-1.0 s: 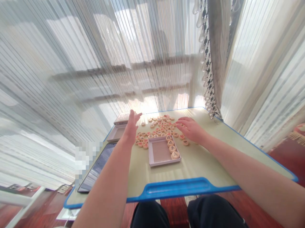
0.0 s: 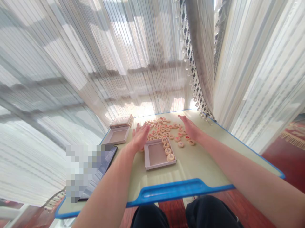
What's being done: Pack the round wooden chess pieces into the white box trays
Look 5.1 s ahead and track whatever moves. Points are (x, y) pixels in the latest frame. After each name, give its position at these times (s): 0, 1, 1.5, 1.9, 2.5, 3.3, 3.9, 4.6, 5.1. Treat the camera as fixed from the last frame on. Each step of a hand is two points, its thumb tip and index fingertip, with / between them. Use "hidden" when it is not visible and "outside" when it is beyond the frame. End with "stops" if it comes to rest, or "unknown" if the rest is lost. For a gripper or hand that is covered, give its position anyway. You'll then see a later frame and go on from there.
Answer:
white square box tray: (159, 153) (159, 153) (159, 153) (159, 153) (159, 153) (162, 156) (162, 157) (160, 160) (160, 162)
left hand: (148, 127)/(151, 124) (154, 128)/(155, 135) (151, 126)/(152, 132) (140, 128)/(141, 133) (151, 140)/(151, 142) (149, 144)/(153, 144) (149, 145)/(154, 145) (149, 148)/(152, 146) (155, 146)/(157, 147)
right hand: (184, 117)/(178, 115) (180, 119)/(174, 123) (176, 122)/(172, 130) (172, 128)/(170, 134) (171, 130)/(173, 140) (172, 138)/(175, 141) (172, 136)/(164, 134) (170, 139)/(168, 141) (171, 139)/(168, 138)

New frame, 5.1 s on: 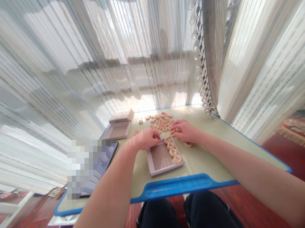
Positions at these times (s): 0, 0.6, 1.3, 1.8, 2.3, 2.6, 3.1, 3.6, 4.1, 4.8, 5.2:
round wooden chess piece: hidden (166, 130) (168, 129) (163, 135) (162, 142) stops
left hand: (158, 141)/(160, 142) (166, 136)/(166, 130) (169, 133)/(167, 128) (165, 140)/(162, 136) (162, 146)/(161, 140) (163, 147)/(161, 142) (162, 145)/(159, 146) (164, 144)/(159, 146) (164, 146)/(159, 147) (169, 152)/(159, 150) (170, 153)/(160, 152)
right hand: (174, 134)/(171, 133) (169, 132)/(170, 132) (170, 132)/(169, 130) (173, 131)/(169, 131) (169, 138)/(163, 136) (170, 140)/(167, 141) (171, 140)/(169, 140) (173, 137)/(170, 138) (173, 137)/(170, 138) (174, 137)/(168, 134) (174, 138)/(169, 136)

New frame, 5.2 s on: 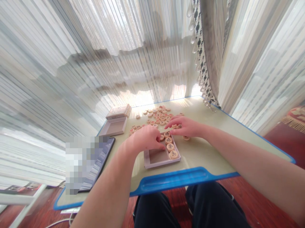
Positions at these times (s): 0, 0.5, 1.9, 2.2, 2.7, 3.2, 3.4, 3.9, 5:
white square box tray: (161, 151) (161, 151) (161, 151) (161, 151) (161, 151) (161, 151) (161, 151) (163, 153) (166, 156)
left hand: (166, 148)/(156, 147) (170, 158)/(157, 152) (152, 127)/(154, 127) (148, 121)/(150, 123) (146, 125)/(151, 123) (148, 127)/(151, 127) (156, 134)/(157, 135) (160, 136)/(156, 140) (156, 141)/(160, 141)
right hand: (170, 133)/(165, 130) (171, 131)/(165, 128) (176, 122)/(173, 123) (176, 130)/(173, 130) (170, 126)/(163, 125) (172, 127)/(169, 128) (173, 127)/(169, 127) (172, 128)/(170, 126) (165, 141)/(164, 136)

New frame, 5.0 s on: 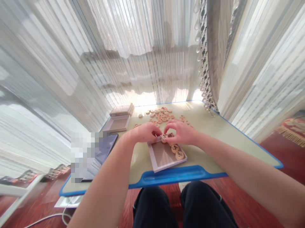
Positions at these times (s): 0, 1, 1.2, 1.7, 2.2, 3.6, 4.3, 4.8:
round wooden chess piece: (164, 137) (164, 132) (164, 130) (164, 127) (164, 125) hidden hidden hidden
left hand: (157, 140)/(161, 139) (163, 131)/(164, 133) (164, 130)/(164, 131) (165, 130)/(163, 133) (166, 127)/(164, 132) (152, 123)/(153, 125) (156, 124)/(155, 127) (157, 124)/(156, 127)
right hand: (166, 140)/(165, 135) (164, 135)/(166, 130) (165, 135)/(166, 129) (167, 130)/(162, 125) (167, 128)/(163, 124) (165, 138)/(165, 134) (166, 141)/(165, 136) (166, 140)/(166, 138)

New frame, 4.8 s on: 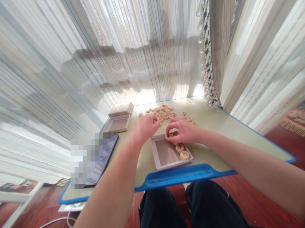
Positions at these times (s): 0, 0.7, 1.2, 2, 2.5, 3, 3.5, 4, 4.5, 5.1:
round wooden chess piece: hidden hidden hidden hidden hidden (164, 115) (170, 121) (172, 127) (168, 149) (167, 147)
left hand: (158, 123)/(157, 126) (148, 121)/(149, 124) (141, 119)/(145, 116) (141, 121)/(142, 116) (146, 123)/(145, 120) (165, 119)/(160, 114) (168, 123)/(166, 119) (164, 125)/(162, 121) (160, 135)/(158, 135) (157, 132)/(160, 135)
right hand: (168, 139)/(168, 137) (170, 125)/(169, 126) (175, 119)/(173, 116) (176, 120)/(176, 122) (177, 119)/(176, 123) (173, 119)/(170, 117) (170, 126)/(166, 121) (169, 131)/(168, 127) (168, 151)/(165, 146) (166, 151)/(165, 147)

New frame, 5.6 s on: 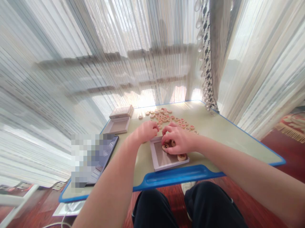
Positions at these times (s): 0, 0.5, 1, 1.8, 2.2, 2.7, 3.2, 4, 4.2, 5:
white square box tray: (169, 153) (169, 153) (169, 153) (168, 152) (165, 146) (167, 143) stops
left hand: (154, 132)/(159, 133) (155, 133)/(158, 136) (155, 132)/(158, 136) (156, 138)/(158, 138) (158, 132)/(156, 133) (160, 131)/(158, 132) (154, 124)/(157, 127) stops
right hand: (167, 149)/(163, 146) (167, 148)/(166, 146) (168, 147)/(166, 148) (171, 130)/(164, 126) (177, 119)/(177, 118) (177, 120)/(174, 118) (176, 123)/(172, 121) (174, 125)/(170, 123) (177, 125)/(175, 125) (178, 125)/(176, 125)

